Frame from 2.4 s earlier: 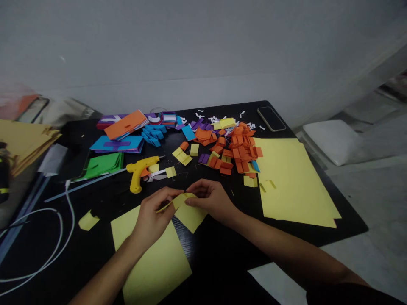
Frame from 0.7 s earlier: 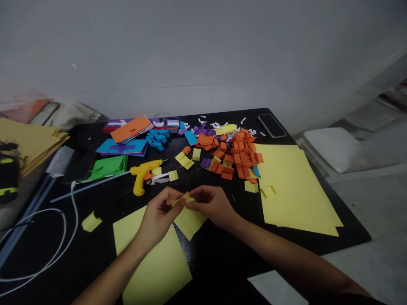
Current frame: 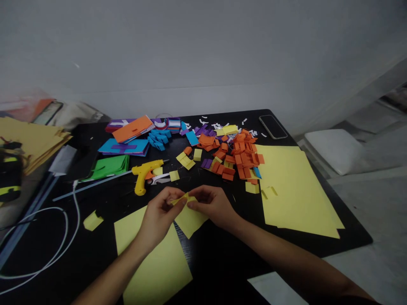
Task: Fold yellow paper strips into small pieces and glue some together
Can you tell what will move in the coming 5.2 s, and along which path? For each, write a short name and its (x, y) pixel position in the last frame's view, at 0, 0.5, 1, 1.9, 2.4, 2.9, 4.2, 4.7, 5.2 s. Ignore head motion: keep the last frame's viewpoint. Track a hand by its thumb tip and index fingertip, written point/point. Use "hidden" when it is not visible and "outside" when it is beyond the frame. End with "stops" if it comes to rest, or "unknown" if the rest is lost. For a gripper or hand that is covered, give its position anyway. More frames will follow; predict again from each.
folded yellow paper piece: (189, 214) (189, 213) (190, 212) (193, 208) (196, 206) (195, 205) (198, 198) (198, 198) (198, 202)
left hand: (187, 199)/(184, 198) (186, 200)/(185, 197) (188, 199)/(183, 191) (188, 203)/(186, 196) (188, 204)/(187, 195) (195, 205)/(191, 192) (193, 209)/(192, 198) (193, 208)/(193, 199) (196, 213)/(194, 203)
right hand: (186, 206)/(186, 197) (186, 201)/(186, 196) (188, 200)/(189, 195) (192, 200)/(188, 196) (194, 201)/(191, 192) (193, 195)/(200, 185) (192, 202)/(190, 194) (194, 201)/(191, 185) (191, 205)/(192, 198)

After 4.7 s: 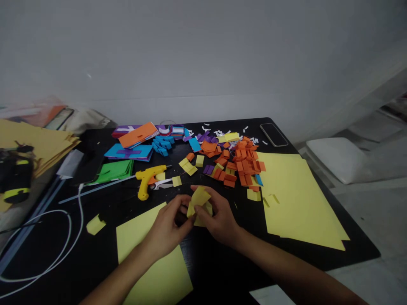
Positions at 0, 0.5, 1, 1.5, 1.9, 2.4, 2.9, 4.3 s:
left hand: (195, 214)/(195, 205) (198, 219)/(196, 209) (193, 212)/(195, 203) (190, 204)/(187, 207) (187, 208)/(186, 202) (189, 205)/(187, 206) stops
right hand: (197, 207)/(193, 191) (193, 211)/(194, 204) (192, 212)/(190, 209) (194, 205)/(194, 206) (193, 207)/(191, 207) stops

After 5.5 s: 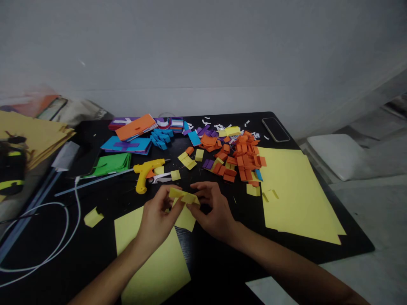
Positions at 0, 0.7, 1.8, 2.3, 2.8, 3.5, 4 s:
folded yellow paper piece: (184, 208) (187, 211) (190, 214) (191, 215) (193, 216) (191, 215) (189, 215)
left hand: (183, 198)/(180, 192) (184, 200)/(183, 196) (186, 200)/(185, 196) (186, 201)/(186, 197) (188, 203)/(187, 199) (187, 202)/(187, 199) (183, 200)/(181, 200)
right hand: (189, 205)/(196, 190) (187, 208)/(187, 194) stops

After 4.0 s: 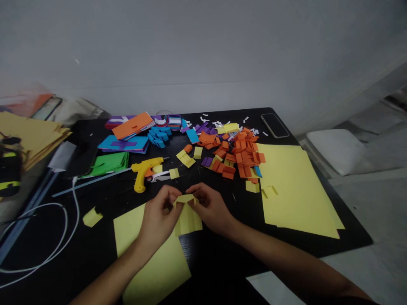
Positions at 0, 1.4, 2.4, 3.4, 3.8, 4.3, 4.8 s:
left hand: (182, 198)/(180, 199) (182, 198)/(181, 188) (182, 198)/(183, 197) stops
right hand: (187, 201)/(187, 195) (189, 196)/(189, 186) (187, 199)/(186, 194) stops

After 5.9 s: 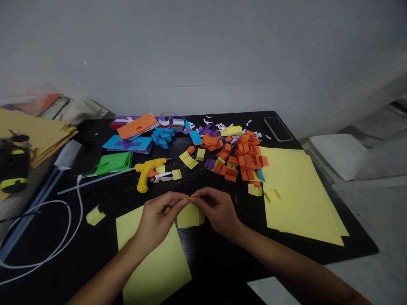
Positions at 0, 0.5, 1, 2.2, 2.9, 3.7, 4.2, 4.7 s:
folded yellow paper piece: (190, 213) (189, 213) (188, 211) (189, 206) (188, 208) (189, 202) stops
left hand: (187, 200)/(189, 199) (186, 200)/(189, 200) (184, 197)/(186, 197) (184, 196)/(183, 199) (182, 196)/(184, 199) (179, 191)/(179, 190) (183, 195)/(182, 190) (183, 197)/(182, 198)
right hand: (190, 200)/(190, 200) (191, 199)/(191, 200) (194, 194)/(192, 197) (194, 192)/(194, 195) (191, 198)/(191, 198) (192, 196)/(194, 189) (194, 195)/(194, 191) (193, 199)/(192, 194)

